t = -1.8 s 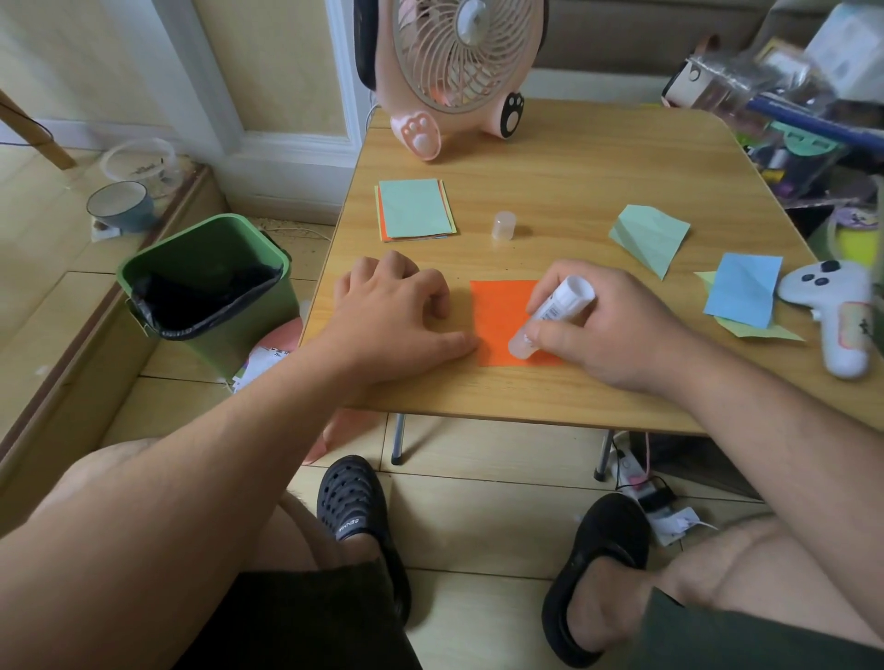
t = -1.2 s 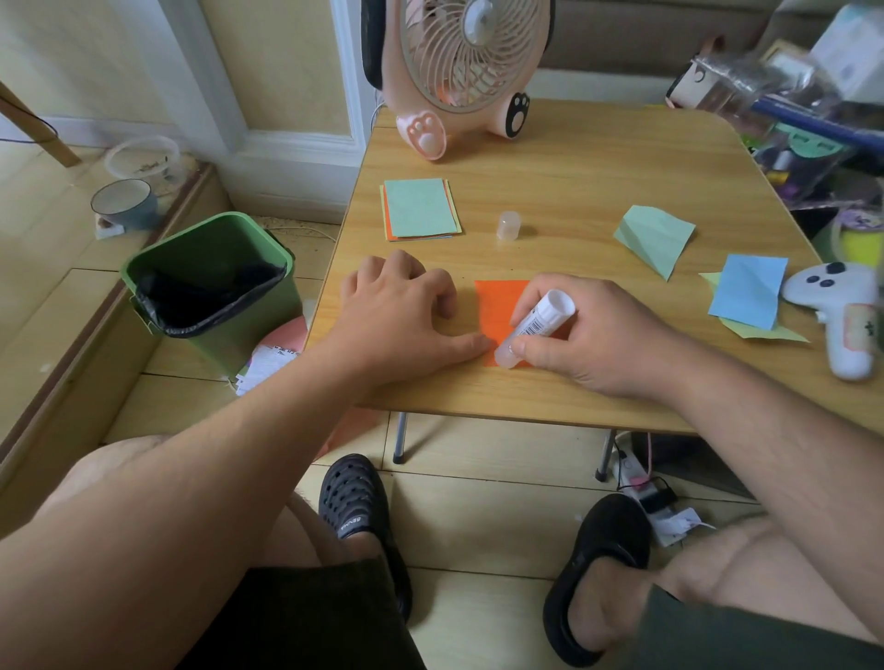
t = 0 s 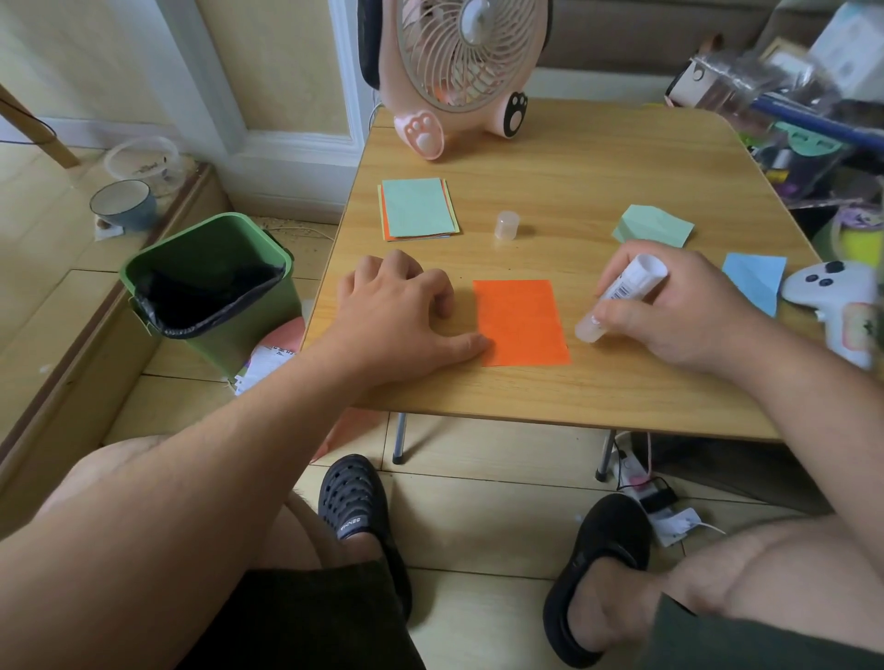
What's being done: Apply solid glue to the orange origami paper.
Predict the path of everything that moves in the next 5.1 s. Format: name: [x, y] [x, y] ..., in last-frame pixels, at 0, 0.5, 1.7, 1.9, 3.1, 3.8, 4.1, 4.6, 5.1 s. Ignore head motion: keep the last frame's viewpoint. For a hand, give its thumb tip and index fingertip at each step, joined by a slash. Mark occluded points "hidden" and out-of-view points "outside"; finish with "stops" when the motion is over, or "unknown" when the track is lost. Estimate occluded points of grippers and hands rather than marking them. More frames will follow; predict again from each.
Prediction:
white glue stick: [622, 297] [571, 323] [578, 303] [577, 286] [583, 288] [626, 264] [582, 305] [576, 269] [592, 312]
right hand: [592, 306]/[604, 300] [546, 341]/[550, 322] [556, 316]/[561, 304] [556, 298]/[562, 289] [560, 302]/[569, 292] [600, 269]/[608, 265] [559, 318]/[564, 307] [551, 283]/[564, 273] [570, 321]/[577, 317]

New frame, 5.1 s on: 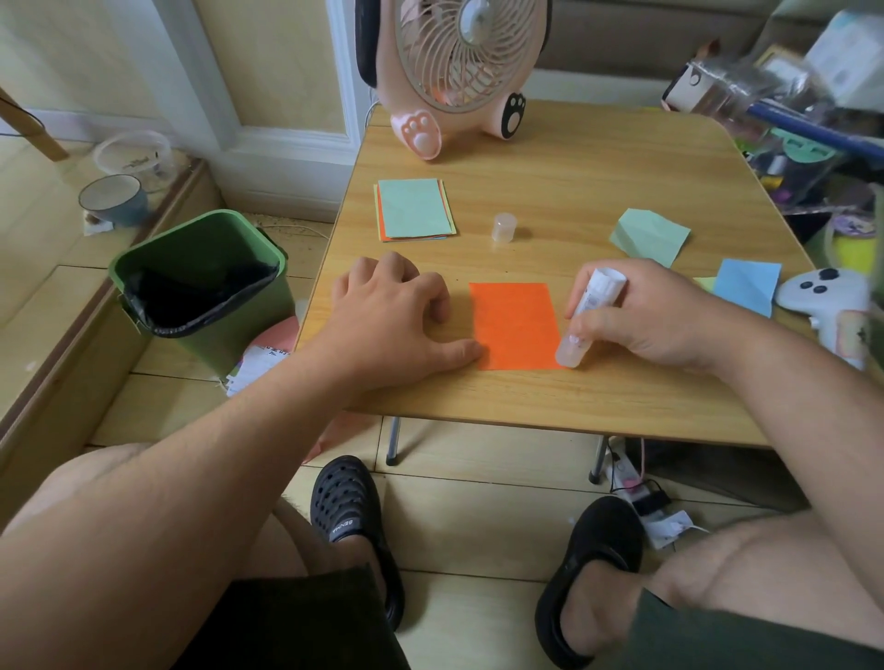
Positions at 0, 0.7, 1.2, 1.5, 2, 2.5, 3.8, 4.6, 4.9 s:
white glue stick: [590, 316] [499, 311] [496, 298] [501, 330] [503, 325] [515, 319] [501, 332] [492, 267] [490, 245]
left hand: [485, 343]/[440, 316] [434, 315]/[432, 308] stops
right hand: [567, 325]/[574, 322] [480, 335]/[488, 318] [479, 315]/[487, 306] [479, 351]/[489, 337] [485, 347]/[494, 330] [496, 338]/[505, 327] [482, 344]/[493, 334] [472, 276]/[489, 268] [470, 254]/[489, 247]

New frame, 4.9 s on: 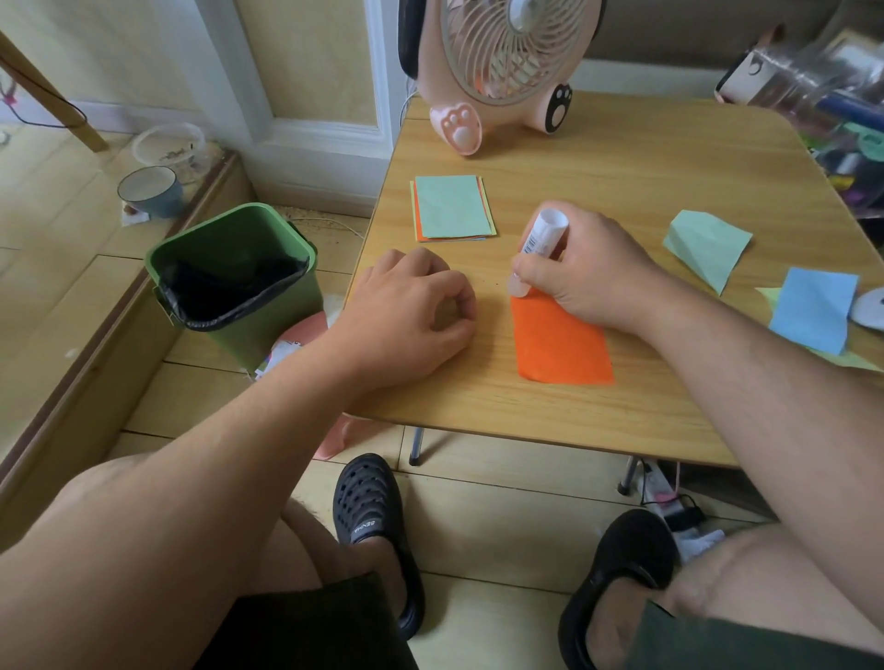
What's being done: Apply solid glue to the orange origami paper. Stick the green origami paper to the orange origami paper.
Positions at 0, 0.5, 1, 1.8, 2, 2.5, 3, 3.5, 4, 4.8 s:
white glue stick: [537, 250] [546, 282] [565, 347] [596, 271] [617, 232] [604, 204] [587, 187] stops
creased green origami paper: [707, 247] [707, 247] [707, 247] [707, 247] [707, 247] [707, 247] [707, 247] [689, 238] [693, 219] [583, 279]
left hand: [473, 319]/[473, 312] [473, 319]/[473, 312] [471, 320]/[474, 311] [469, 309]/[470, 305] [488, 260]/[489, 270] [545, 223]/[549, 200] [559, 203]/[547, 205] [524, 213]/[519, 191] [549, 260]/[552, 241] [579, 278]/[585, 254]
right hand: [513, 259]/[533, 251] [519, 290]/[537, 285] [538, 366]/[548, 355] [558, 286]/[572, 273] [591, 237]/[614, 223] [588, 217]/[607, 179] [571, 206]/[585, 180] [650, 271]/[682, 247] [756, 199]/[745, 202] [619, 314]/[617, 301]

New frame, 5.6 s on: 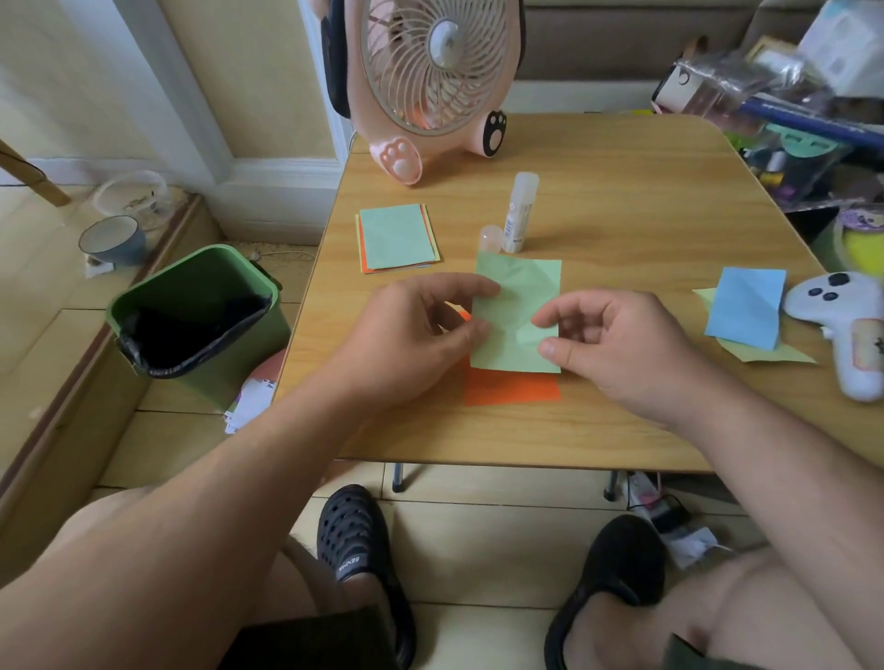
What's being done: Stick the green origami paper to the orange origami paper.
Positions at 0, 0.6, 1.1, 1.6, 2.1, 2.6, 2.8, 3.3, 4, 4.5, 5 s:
creased green origami paper: [517, 314] [513, 340] [508, 334] [508, 343] stops
left hand: [483, 324]/[498, 294] [484, 368]/[492, 330] [485, 364]/[492, 339] [487, 384]/[494, 344] [489, 387]/[494, 344] [487, 389]/[494, 344] [487, 389]/[494, 344] [486, 390]/[495, 345] [484, 391]/[494, 345] [491, 389]/[502, 343] [501, 394]/[503, 348]
right hand: [539, 349]/[532, 325] [536, 374]/[533, 355] [531, 370]/[531, 358] [529, 378]/[536, 364] [526, 389]/[536, 364] [526, 393]/[536, 368] [525, 396]/[536, 369] [525, 397]/[538, 364] [525, 396]/[533, 362] [505, 395]/[530, 369] [525, 394]/[531, 368]

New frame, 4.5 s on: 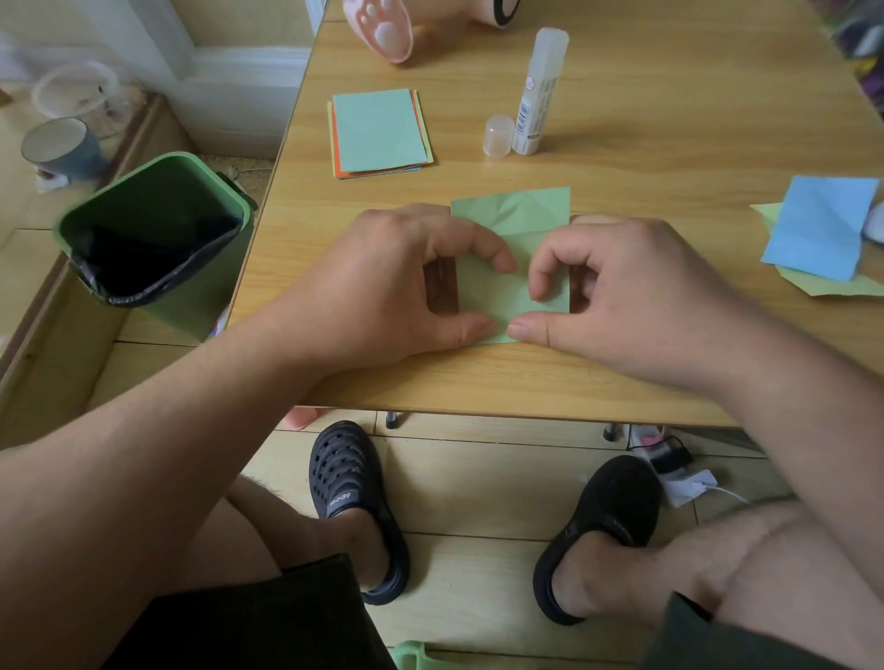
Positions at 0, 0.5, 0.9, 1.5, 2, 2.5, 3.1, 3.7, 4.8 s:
creased green origami paper: [512, 268] [515, 267] [515, 268] [512, 270] [512, 271] [510, 273] [512, 273] [510, 272] [516, 289]
left hand: [491, 325]/[509, 266] [505, 331]/[510, 273] [498, 333]/[507, 273] [479, 312]/[496, 273] [503, 310]/[514, 243] [477, 299]/[488, 230] [501, 300]/[506, 253] [504, 323]/[504, 238] [497, 288]/[506, 256]
right hand: [509, 332]/[542, 301] [533, 332]/[543, 300] [539, 322]/[538, 297] [516, 314]/[526, 296] [507, 302]/[524, 288] [527, 302]/[537, 294] [525, 301]/[539, 291] [505, 296]/[526, 236] [518, 293]/[528, 256]

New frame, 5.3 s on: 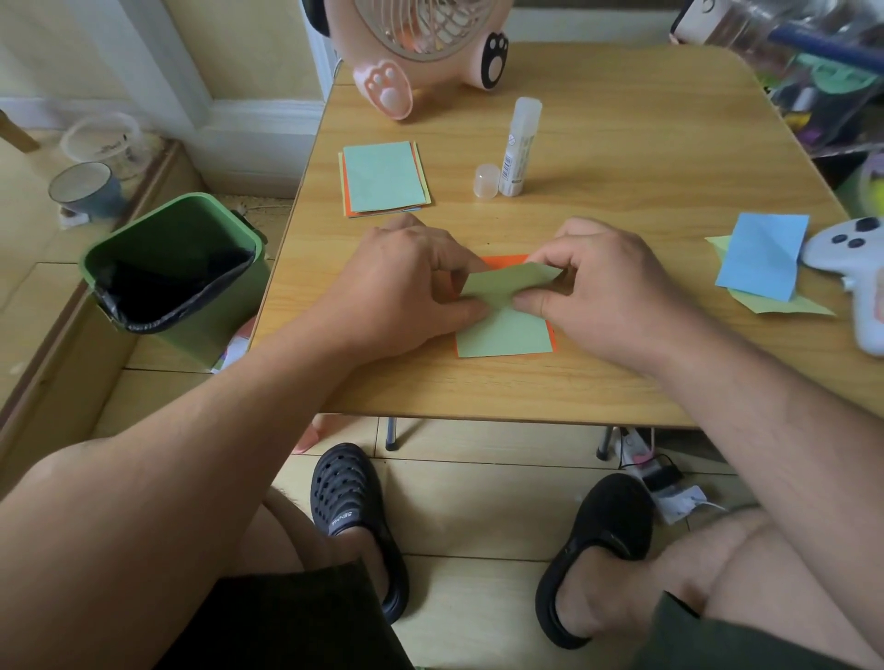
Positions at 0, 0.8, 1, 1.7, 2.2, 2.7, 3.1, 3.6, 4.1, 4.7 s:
left hand: [484, 308]/[494, 280] [481, 296]/[484, 269] [482, 296]/[488, 275] [483, 289]/[496, 267] [464, 273]/[467, 261] [481, 271]/[482, 256] [484, 267]/[485, 252] [478, 259]/[481, 251] [486, 247]/[486, 246] [473, 245]/[472, 243]
right hand: [507, 297]/[516, 285] [516, 296]/[531, 288] [515, 297]/[529, 286] [518, 282]/[522, 279] [517, 282]/[521, 277] [479, 272]/[497, 268] [491, 266]/[510, 265] [498, 264]/[518, 259] [492, 257]/[505, 250] [510, 245]/[521, 250]

